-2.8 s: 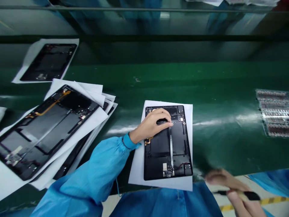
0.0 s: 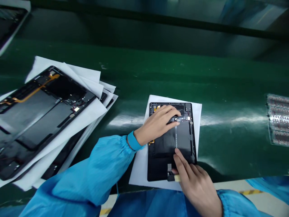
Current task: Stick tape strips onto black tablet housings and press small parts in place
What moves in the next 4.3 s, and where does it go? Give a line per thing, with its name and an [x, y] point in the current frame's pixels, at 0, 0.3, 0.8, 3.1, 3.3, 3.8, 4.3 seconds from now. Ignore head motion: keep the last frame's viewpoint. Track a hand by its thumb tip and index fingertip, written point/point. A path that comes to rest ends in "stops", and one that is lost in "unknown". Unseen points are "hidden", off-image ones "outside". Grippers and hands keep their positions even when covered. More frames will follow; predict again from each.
black tablet housing on white paper: [172, 142] [172, 142] [175, 143] [109, 14] stops
black tweezers with cream band: [177, 178] [179, 135] [195, 140] hidden [219, 131] [214, 129] [209, 128]
left hand: [178, 123]/[180, 117] [162, 106]/[159, 95] [153, 153]/[149, 138] [129, 117]/[132, 100] [151, 130]/[151, 121] [186, 120]/[189, 111] [179, 120]/[181, 122]
right hand: [176, 168]/[172, 156] [182, 136]/[173, 129] [195, 139]/[194, 135] [217, 136]/[191, 128] [210, 130]/[204, 124] [200, 124]/[198, 125] [196, 124]/[193, 125]

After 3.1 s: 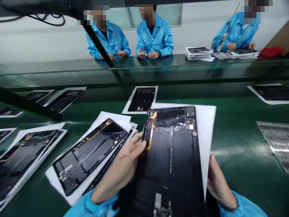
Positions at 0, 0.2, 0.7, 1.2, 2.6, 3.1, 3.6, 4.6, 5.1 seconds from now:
black tablet housing on white paper: [171, 163] [174, 171] [173, 165] stops
black tweezers with cream band: hidden [214, 155] [209, 153] [205, 153] [208, 145] [178, 145] [185, 210] [248, 209] outside
white tape backing strip: hidden hidden hidden hidden hidden hidden [180, 177] [210, 182] hidden
left hand: [149, 140]/[149, 132] [159, 154]/[159, 148] [186, 146]/[188, 139] [181, 147]/[183, 149] [181, 146]/[184, 144] [168, 155]/[171, 155] [180, 181]/[182, 190] unknown
right hand: [207, 157]/[190, 153] [205, 154]/[202, 150] [197, 150]/[196, 151] [194, 149]/[192, 150] [201, 144]/[198, 147] [178, 147]/[176, 144] [193, 201]/[180, 191] [228, 196]/[224, 199] unknown

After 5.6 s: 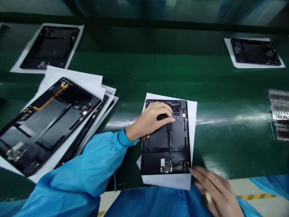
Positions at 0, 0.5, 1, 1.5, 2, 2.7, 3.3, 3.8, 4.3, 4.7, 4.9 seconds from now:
black tweezers with cream band: [208, 198] [186, 178] [181, 177] [176, 175] [176, 178] [176, 178] [176, 178] [175, 178] [172, 149] [200, 136] [189, 144]
left hand: [175, 120]/[171, 121] [174, 118]/[172, 120] [174, 118]/[172, 120] [174, 118]/[172, 120] [175, 118]/[172, 120] [174, 119]/[172, 119] [174, 119]/[172, 119] [174, 118]/[172, 120] [172, 113]/[171, 109] [163, 130]/[163, 116] [165, 137]/[164, 121]
right hand: [200, 185]/[191, 172] [183, 166]/[176, 157] [179, 167]/[171, 155] [180, 166]/[170, 154] [184, 167]/[170, 155] [182, 168]/[169, 155] [182, 168]/[169, 155] [182, 167]/[169, 154] [178, 143]/[169, 133] [194, 129]/[188, 125] [189, 139]/[185, 136]

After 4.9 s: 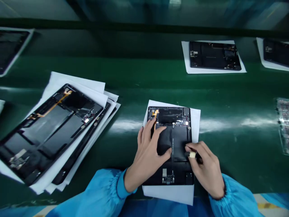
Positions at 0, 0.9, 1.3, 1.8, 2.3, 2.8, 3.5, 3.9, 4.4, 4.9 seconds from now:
black tablet housing on white paper: [169, 145] [169, 145] [169, 155] [167, 146] [169, 140] [168, 139] [99, 34] [87, 45] stops
black tablet housing on white paper: [214, 56] [214, 56] [214, 56] [214, 56] [214, 56] [214, 56] [214, 56] [177, 40] [171, 94] [175, 156]
black tweezers with cream band: [192, 155] [192, 147] [190, 146] [203, 144] [208, 143] [203, 141] [190, 133] [189, 133] [207, 125] [238, 140]
left hand: [167, 146]/[166, 129] [170, 146]/[164, 127] [145, 151]/[148, 140] [147, 135]/[145, 121] [147, 128]/[145, 114] [148, 127]/[145, 115] [101, 23]/[95, 20] [149, 50]/[146, 50] [167, 113]/[164, 102] [191, 129]/[190, 126]
right hand: [192, 150]/[187, 146] [193, 147]/[191, 136] [193, 146]/[193, 131] [193, 143]/[188, 133] [194, 138]/[189, 128] [191, 136]/[186, 127] [188, 134]/[184, 127] [187, 134]/[182, 129] [202, 123]/[197, 115] [234, 140]/[217, 141]

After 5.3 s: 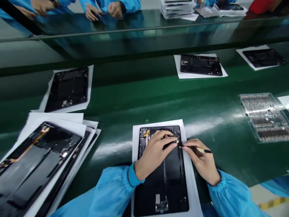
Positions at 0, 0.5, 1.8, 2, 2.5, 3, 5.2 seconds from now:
black tweezers with cream band: [198, 149] [201, 150] [201, 147] [199, 148] [200, 150] [211, 146] outside
left hand: [175, 143]/[178, 139] [172, 143]/[173, 146] [172, 144]/[173, 146] [172, 144]/[173, 146] [171, 143]/[173, 146] [172, 144]/[174, 141] outside
right hand: [186, 148]/[184, 148] [188, 147]/[186, 148] [185, 145]/[185, 145] [184, 147]/[183, 147] [187, 148]/[185, 148] [204, 142]/[195, 145] [233, 211]/[232, 215]

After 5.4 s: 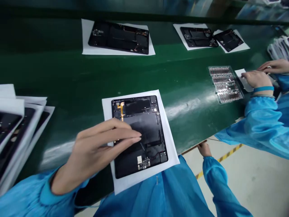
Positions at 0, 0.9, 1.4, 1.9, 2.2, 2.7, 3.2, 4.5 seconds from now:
black tweezers with cream band: [201, 154] [150, 121] [149, 117] [146, 117] [146, 117] [145, 118] [145, 117] [174, 117]
left hand: [135, 140]/[141, 138] [133, 121]/[131, 107] [152, 183]/[151, 155] [150, 176]/[151, 156] [150, 174]/[152, 156] [150, 174]/[152, 156] [151, 174]/[152, 156] [141, 126]/[135, 115]
right hand: [193, 141]/[195, 144] [138, 128]/[136, 109] [138, 123]/[143, 121] [142, 118]/[141, 119] [143, 118]/[141, 119] [143, 118]/[142, 119] [144, 118]/[142, 119] [168, 119]/[172, 119]

